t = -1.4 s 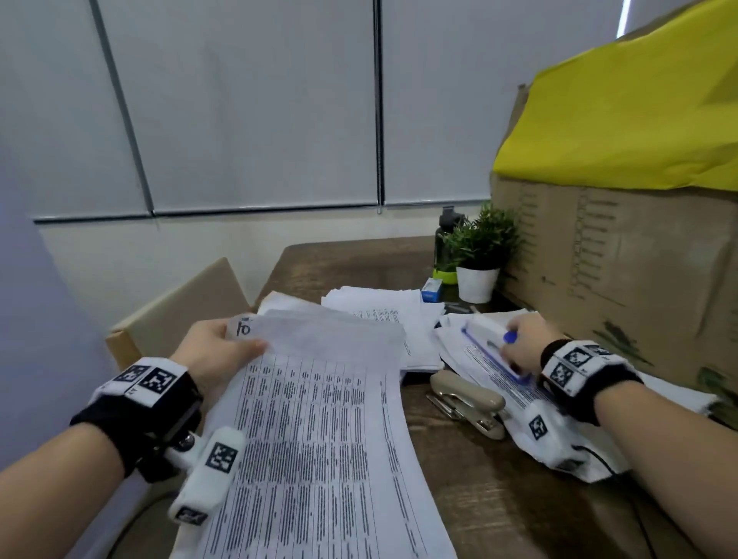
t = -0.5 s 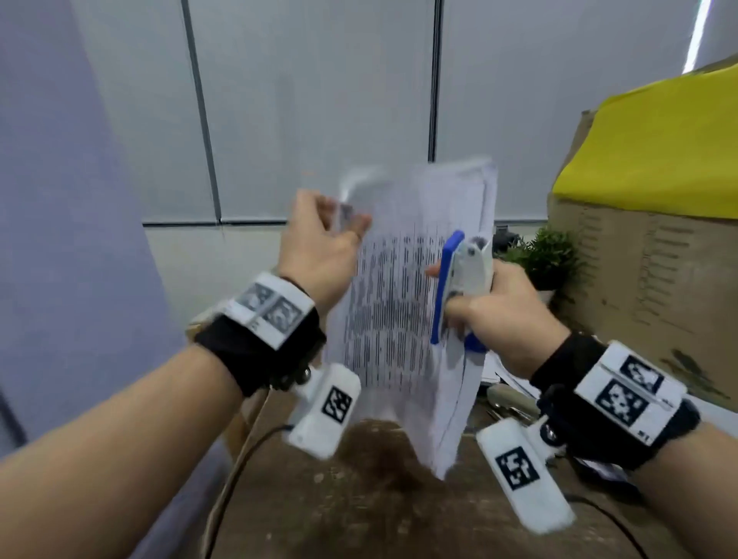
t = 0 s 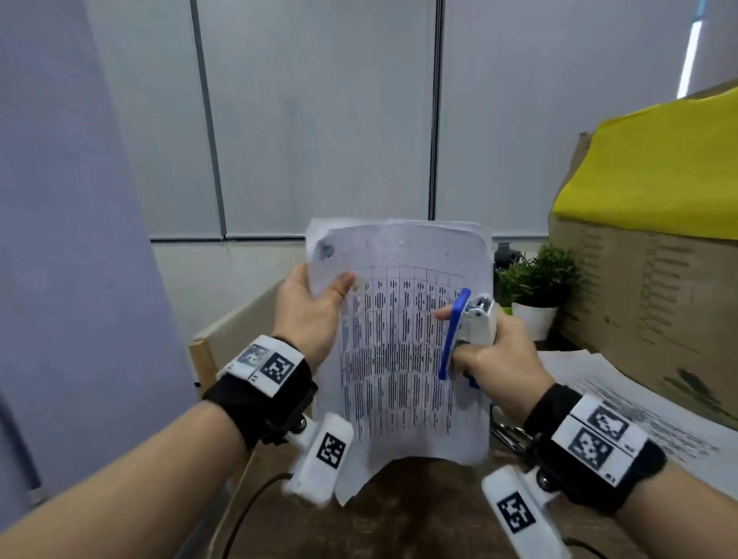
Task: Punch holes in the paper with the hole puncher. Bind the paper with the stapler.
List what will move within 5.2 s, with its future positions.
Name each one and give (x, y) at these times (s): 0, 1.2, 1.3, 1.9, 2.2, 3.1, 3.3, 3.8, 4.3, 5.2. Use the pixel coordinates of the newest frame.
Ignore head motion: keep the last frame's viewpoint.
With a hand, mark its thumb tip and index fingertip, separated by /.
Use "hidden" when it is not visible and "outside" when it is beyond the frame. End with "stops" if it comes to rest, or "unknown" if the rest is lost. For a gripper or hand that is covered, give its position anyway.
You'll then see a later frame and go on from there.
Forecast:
blue and white stapler: (468, 332) (488, 337) (487, 336) (479, 327) (486, 328) (481, 199) (465, 202) (494, 266) (589, 342) (565, 396)
beige metal hole puncher: (507, 436) (507, 436) (507, 436) (507, 436) (507, 436) (507, 436) (507, 436) (507, 436) (517, 435) (529, 434)
printed paper set marked 10: (399, 352) (411, 357) (411, 356) (409, 363) (410, 358) (423, 378) (429, 389) (383, 397) (566, 399) (581, 411)
left hand: (353, 267)/(338, 261) (355, 247)/(344, 234) (357, 244)/(344, 237) (353, 250)/(331, 241) (358, 241)/(341, 239) (366, 286)/(370, 275) (370, 288)/(375, 278) (322, 315)/(326, 320) (424, 343)/(417, 345) (397, 381)/(398, 386)
right hand: (454, 353)/(442, 316) (476, 362)/(451, 328) (478, 362)/(451, 329) (467, 355)/(443, 312) (473, 358)/(448, 316) (450, 180)/(460, 185) (435, 182)/(445, 202) (471, 240)/(475, 252) (566, 337)/(585, 343) (517, 418)/(527, 424)

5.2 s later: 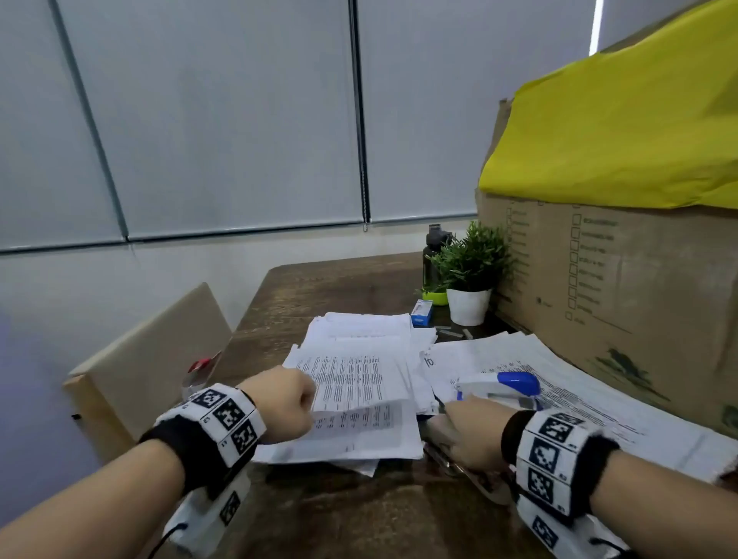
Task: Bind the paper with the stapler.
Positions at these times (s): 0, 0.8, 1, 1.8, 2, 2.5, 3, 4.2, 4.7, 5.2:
beige metal hole puncher: (459, 456) outside outside outside outside outside (161, 530) (259, 553) (252, 544) (299, 499)
printed paper set with table: (352, 390) outside outside outside outside outside outside outside outside outside
left hand: (301, 414)/(303, 421) outside outside outside outside outside/(188, 530) outside/(181, 529) outside/(246, 515) outside/(245, 511) outside/(226, 524)
right hand: (446, 438)/(457, 442) (297, 540)/(283, 508) (258, 557)/(253, 534) (237, 524)/(222, 526) (254, 546)/(249, 545) (221, 537)/(203, 552) (216, 490)/(216, 501) (280, 521)/(269, 533) (276, 515)/(263, 526) (298, 486)/(301, 486)

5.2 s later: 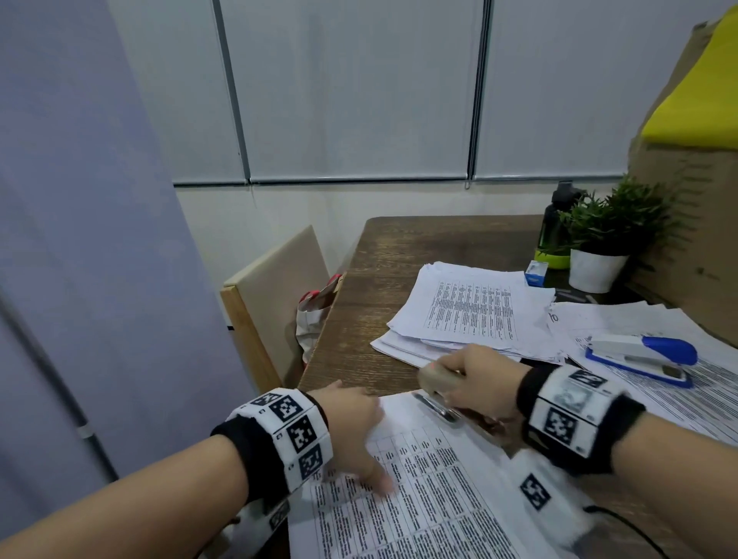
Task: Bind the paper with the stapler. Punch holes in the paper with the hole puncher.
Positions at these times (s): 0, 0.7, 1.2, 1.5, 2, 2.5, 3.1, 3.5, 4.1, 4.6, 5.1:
blue and white stapler: (641, 360) (641, 360) (641, 360) (641, 360) (641, 360) (641, 360) (625, 353) (687, 278) (566, 308) (545, 320) (592, 289)
beige metal hole puncher: (455, 399) (424, 386) (373, 357) (263, 378) (275, 426) (527, 425) (606, 404) stops
printed paper set with table: (415, 496) (427, 499) (381, 501) (381, 501) (381, 501) (400, 513) (441, 417) (448, 397) (446, 340) (456, 306) (434, 312)
left hand: (399, 488)/(380, 410) (419, 502)/(422, 411) (371, 381)/(360, 368) (278, 395)/(286, 392) (210, 433)/(205, 450) (337, 439)/(312, 400) (390, 335)/(389, 331) (392, 313)/(396, 306) (343, 213)/(344, 209) (364, 215)/(366, 195) (352, 229)/(351, 213)
right hand: (448, 392)/(448, 393) (434, 385)/(432, 388) (371, 364)/(358, 346) (283, 396)/(279, 372) (315, 417)/(285, 408) (510, 403)/(512, 415) (611, 347)/(630, 348) (657, 289)/(662, 285) (542, 321)/(519, 267) (504, 345)/(511, 281) (556, 284)/(578, 246)

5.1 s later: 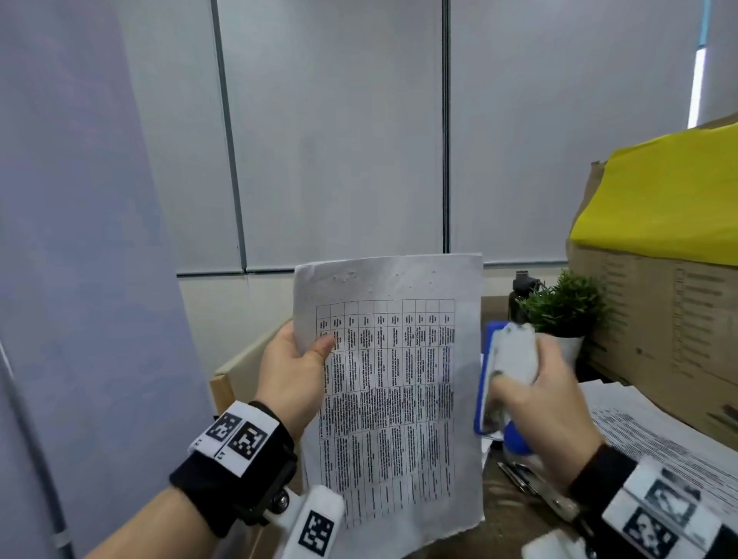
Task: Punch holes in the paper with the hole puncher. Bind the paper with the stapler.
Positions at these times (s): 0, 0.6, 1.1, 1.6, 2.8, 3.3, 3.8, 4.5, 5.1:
blue and white stapler: (507, 380) (459, 235) (485, 257) (583, 406) (611, 437) stops
beige metal hole puncher: (536, 486) (536, 486) (536, 486) hidden (554, 464) (508, 436) (423, 517) (377, 489) (421, 499)
printed paper set with table: (389, 403) (451, 425) (432, 444) (513, 423) (616, 455) stops
printed paper set with wide margin: hidden hidden hidden hidden (448, 405) (430, 530) outside outside outside
left hand: (329, 334)/(328, 320) (377, 346)/(389, 334) (375, 367)/(381, 366) (423, 363)/(415, 363) (416, 408)/(419, 417) (397, 558)/(398, 522) outside/(336, 505) outside/(352, 490) outside/(365, 477)
right hand: (490, 374)/(501, 344) (432, 204)/(442, 216) (467, 219)/(472, 231) (534, 379)/(560, 398) (555, 458)/(542, 444) (507, 430)/(500, 419) (403, 494)/(412, 496) (386, 484)/(376, 488) (417, 491)/(415, 493)

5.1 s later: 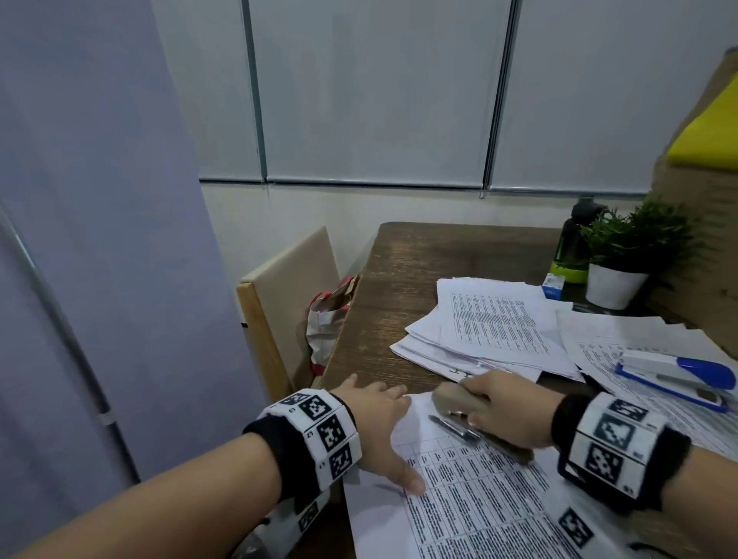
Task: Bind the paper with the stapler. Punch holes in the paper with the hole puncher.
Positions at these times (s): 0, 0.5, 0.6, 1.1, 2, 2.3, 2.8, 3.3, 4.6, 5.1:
blue and white stapler: (676, 379) (676, 379) (676, 379) (676, 379) (676, 379) (676, 379) hidden hidden (684, 298) (564, 355)
beige metal hole puncher: (473, 420) (457, 409) (450, 401) (524, 412) (485, 365) (420, 342) (261, 427) (438, 415) outside outside
printed paper set with wide margin: (467, 496) (463, 495) (456, 495) (462, 492) (437, 487) (437, 487) (437, 487) (473, 493) (473, 418) (461, 377)
left hand: (424, 487)/(410, 392) (433, 511)/(427, 409) (434, 510)/(425, 409) (467, 494)/(454, 403) (446, 392)/(432, 369) (398, 370)/(384, 351) (248, 406)/(250, 409) (346, 408)/(330, 393) (472, 314)/(447, 295) (417, 204)/(392, 228)
right hand: (470, 412)/(467, 413) (465, 408)/(454, 409) (454, 402)/(446, 406) (513, 408)/(506, 409) (467, 369)/(459, 369) (406, 359)/(402, 346) (318, 414)/(310, 399) (465, 396)/(455, 400) (684, 305)/(684, 302) (585, 370)/(559, 358)

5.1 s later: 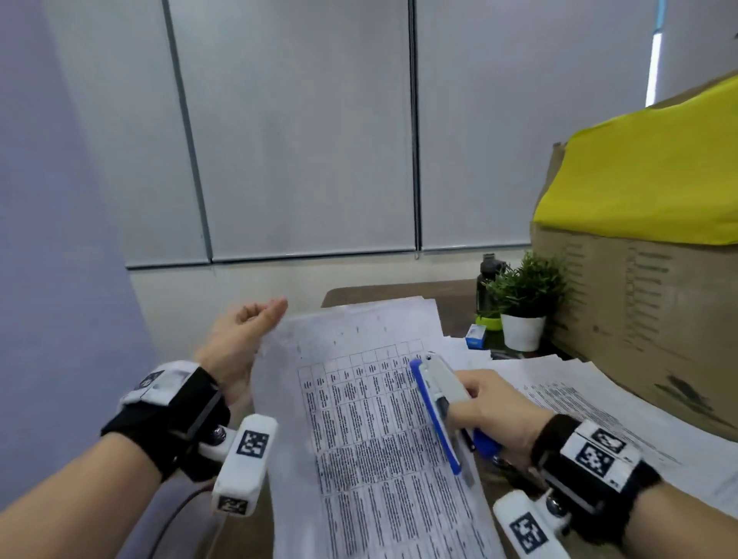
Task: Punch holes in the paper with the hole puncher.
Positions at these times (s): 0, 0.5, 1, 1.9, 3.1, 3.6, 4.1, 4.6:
blue and white stapler: (450, 409) (459, 334) (443, 385) (437, 410) (428, 356) (450, 374) (483, 184) (425, 217)
printed paper set with wide margin: (375, 444) (377, 368) (388, 394) (387, 396) (364, 375) (367, 399) (401, 398) (425, 411)
left hand: (290, 301)/(287, 316) (294, 315)/(298, 305) (334, 331)/(315, 310) (331, 337)/(329, 337) (319, 317)/(300, 312) (314, 349)/(302, 337) (350, 346)/(341, 334) (374, 356)/(365, 349)
right hand: (448, 425)/(432, 416) (448, 349)/(421, 314) (438, 406)/(422, 394) (425, 415)/(420, 394) (410, 372)/(405, 352) (435, 386)/(419, 359) (442, 160)/(465, 154) (392, 192)/(406, 210)

